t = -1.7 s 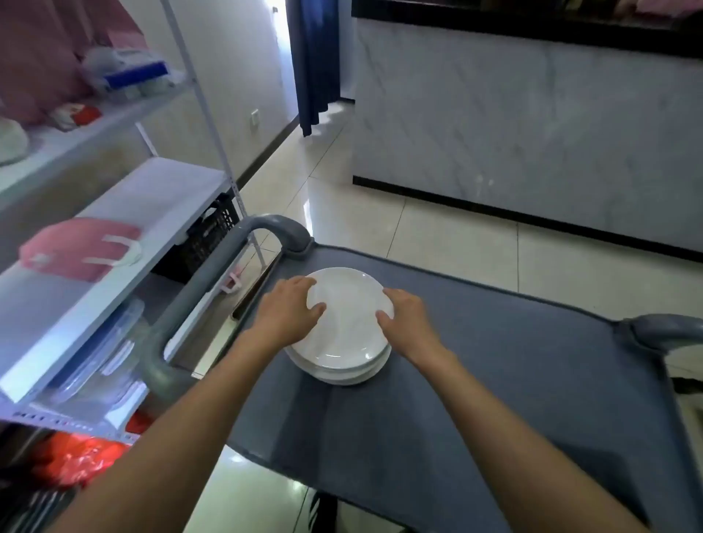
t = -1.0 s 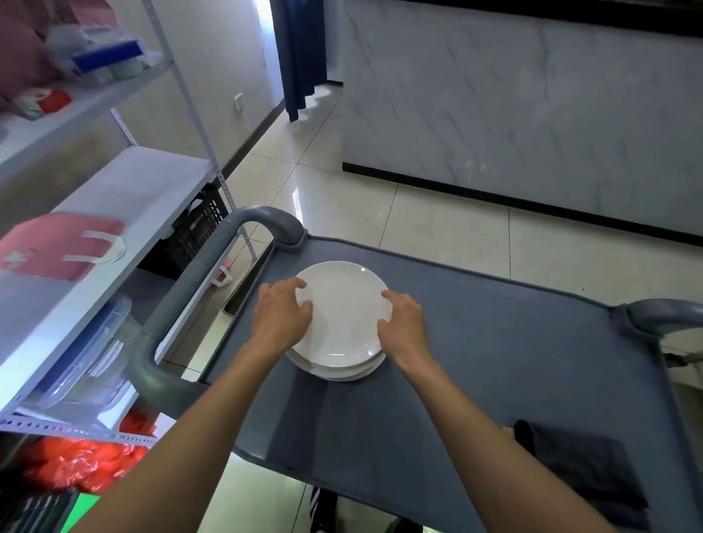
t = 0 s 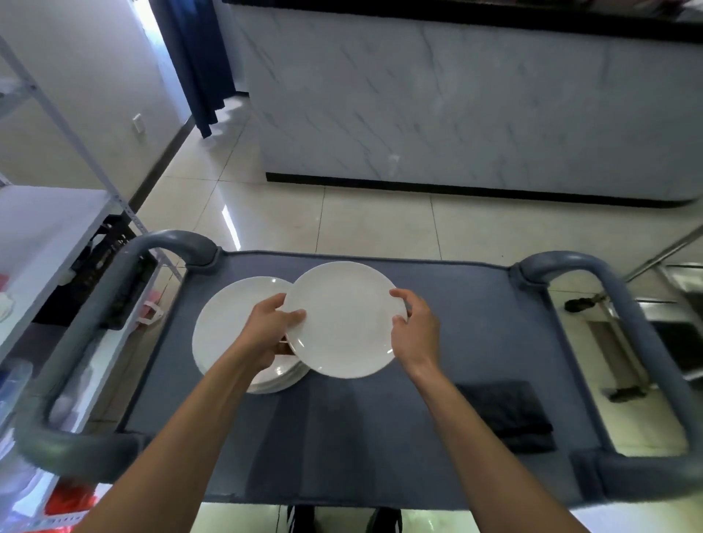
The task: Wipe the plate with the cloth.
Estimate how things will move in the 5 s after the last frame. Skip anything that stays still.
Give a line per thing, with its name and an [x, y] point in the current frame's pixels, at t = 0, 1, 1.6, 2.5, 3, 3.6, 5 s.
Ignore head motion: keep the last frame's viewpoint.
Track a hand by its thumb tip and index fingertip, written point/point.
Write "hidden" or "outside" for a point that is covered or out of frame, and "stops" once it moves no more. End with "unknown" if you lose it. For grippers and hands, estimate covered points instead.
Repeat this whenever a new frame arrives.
small white plate: [344, 319] [415, 335] [426, 329] [420, 320] [417, 297] [425, 326] [398, 308]
dark gray cloth: [507, 415] [508, 403] [447, 365] [463, 303] [441, 344] [472, 309] [452, 292]
left hand: [303, 313]/[306, 301] [378, 327]/[383, 316] [389, 318]/[395, 311] [385, 328]/[385, 303] [381, 311]/[384, 293] [388, 327]/[393, 312] [363, 322]/[362, 302]
right hand: [403, 319]/[391, 291] [499, 409]/[509, 387] [438, 371]/[441, 341] [447, 304]/[454, 277] [416, 348]/[420, 323] [451, 310]/[454, 283] [438, 289]/[455, 258]

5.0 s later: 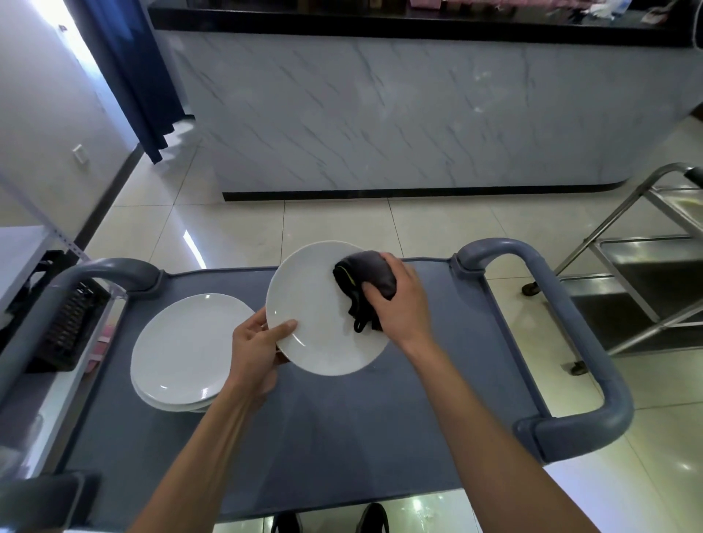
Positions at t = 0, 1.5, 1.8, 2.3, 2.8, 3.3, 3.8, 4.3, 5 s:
small white plate: [330, 308] [338, 295] [332, 280] [327, 271] [352, 302] [337, 296] [323, 273] [333, 302] [326, 305]
dark gray cloth: [364, 285] [379, 288] [367, 302] [350, 318] [376, 264] [369, 279] [351, 324] [365, 278] [361, 286]
left hand: [297, 325]/[295, 306] [296, 291]/[300, 283] [293, 298]/[298, 293] [292, 296]/[298, 290] [317, 312]/[321, 306] [304, 314]/[306, 303] [289, 298]/[292, 292] [294, 304]/[298, 295] [285, 310]/[289, 302]
right hand: [366, 285]/[380, 255] [383, 288]/[401, 251] [362, 307]/[385, 275] [343, 323]/[354, 292] [360, 261]/[369, 235] [356, 280]/[366, 253] [348, 322]/[377, 287] [368, 270]/[383, 234] [359, 284]/[390, 242]

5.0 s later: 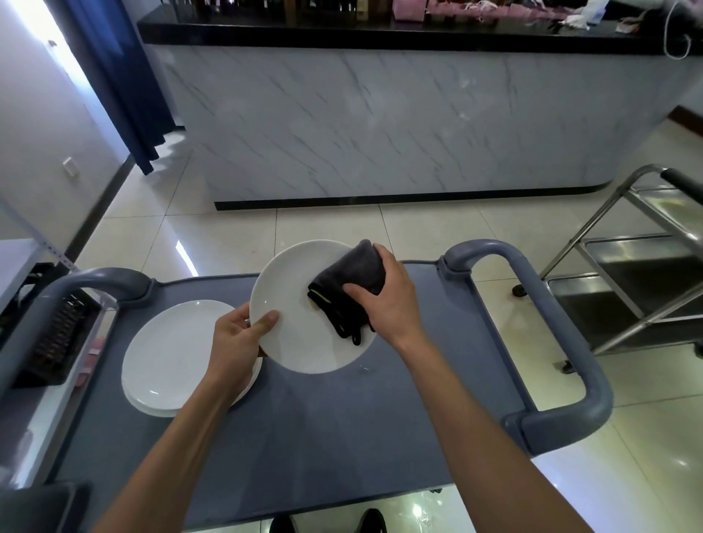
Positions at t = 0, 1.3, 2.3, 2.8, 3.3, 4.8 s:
small white plate: [314, 307] [315, 325] [328, 318] [322, 321] [323, 329] [302, 263]
dark gray cloth: [348, 288] [352, 339] [335, 290] [331, 310] [324, 301] [319, 295]
left hand: [275, 313]/[278, 305] [281, 325]/[292, 323] [308, 317]/[308, 295] [293, 317]/[296, 296] [296, 315]/[301, 291] [266, 280]/[270, 262]
right hand: [346, 285]/[375, 244] [373, 340]/[350, 315] [345, 278]/[345, 250] [321, 316]/[313, 284] [316, 294]/[302, 271] [302, 293]/[311, 267]

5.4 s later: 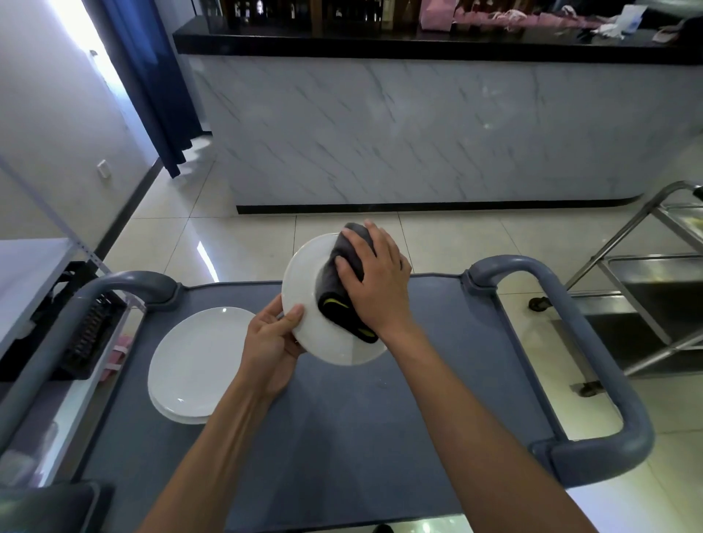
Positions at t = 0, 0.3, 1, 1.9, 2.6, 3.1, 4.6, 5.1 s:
small white plate: [342, 299] [336, 302] [342, 298] [386, 346] [395, 348] [392, 353] stops
dark gray cloth: [349, 282] [366, 298] [385, 351] [452, 378] [458, 382] [451, 382] [248, 358] [228, 355]
left hand: [302, 306]/[310, 287] [296, 311]/[304, 294] [306, 305]/[311, 289] [367, 376]/[391, 363] [387, 394]/[406, 379] [388, 406]/[401, 388] [186, 359]/[160, 340] [181, 355]/[162, 340]
right hand: [341, 258]/[347, 233] [367, 269]/[379, 244] [398, 322]/[413, 301] [456, 364]/[468, 330] [457, 378]/[462, 345] [450, 385]/[449, 354] [247, 351]/[241, 318] [227, 346]/[221, 314]

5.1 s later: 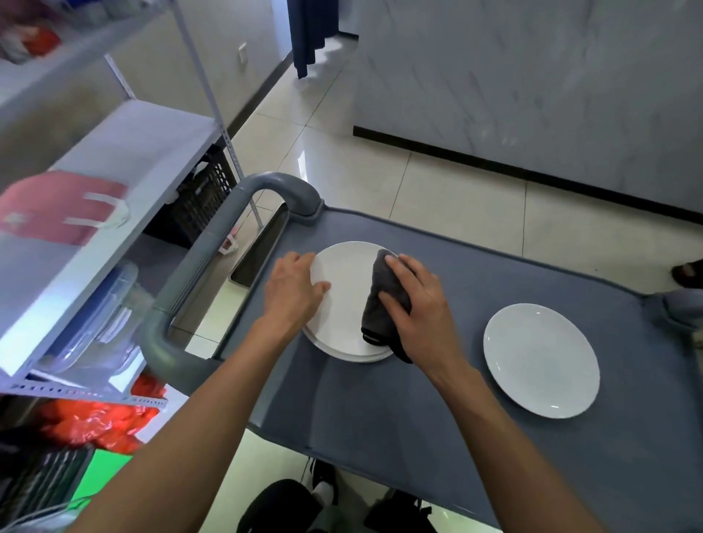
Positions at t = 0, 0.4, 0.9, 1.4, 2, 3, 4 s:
dark gray cloth: [386, 304] [377, 306] [368, 308] [366, 318] [365, 317] [517, 276] [634, 277]
large white plate: [351, 298] [352, 298] [359, 298] [355, 303] [361, 301] [515, 302] [580, 240]
left hand: [327, 281]/[310, 259] [327, 281]/[313, 258] [327, 283]/[311, 253] [304, 275]/[309, 273] [313, 283]/[324, 268] [473, 307]/[497, 273] [547, 280]/[561, 246]
right hand: [387, 295]/[390, 258] [378, 298]/[383, 263] [361, 301]/[364, 270] [359, 317]/[369, 280] [361, 310]/[364, 282] [517, 268]/[511, 234] [621, 279]/[650, 240]

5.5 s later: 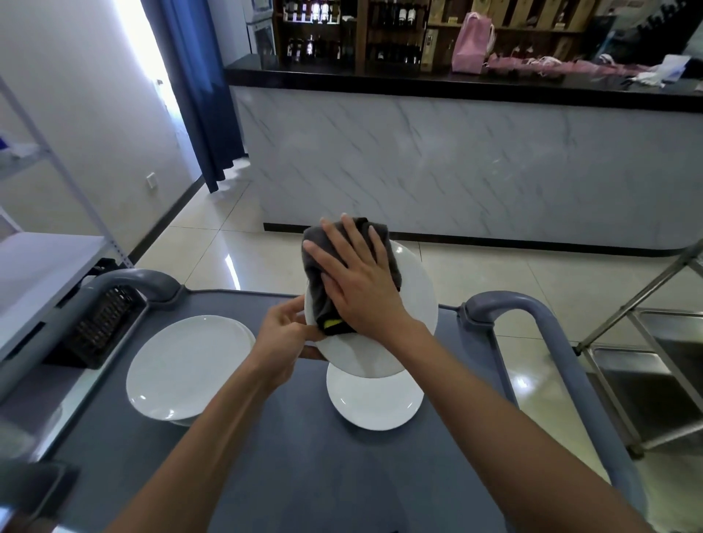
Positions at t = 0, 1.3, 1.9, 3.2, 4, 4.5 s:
dark gray cloth: [346, 273] [376, 297] [375, 289] [347, 327] [370, 276] [352, 288]
large white plate: [371, 308] [339, 262] [339, 273] [325, 275] [339, 302] [325, 304]
left hand: [325, 336]/[338, 304] [316, 310]/[307, 276] [314, 324]/[311, 295] [287, 306]/[283, 280] [292, 330]/[295, 297] [279, 327]/[283, 293]
right hand: [327, 271]/[312, 240] [378, 282]/[405, 251] [379, 269]/[402, 236] [324, 341]/[320, 303] [352, 260]/[350, 223] [354, 275]/[358, 230]

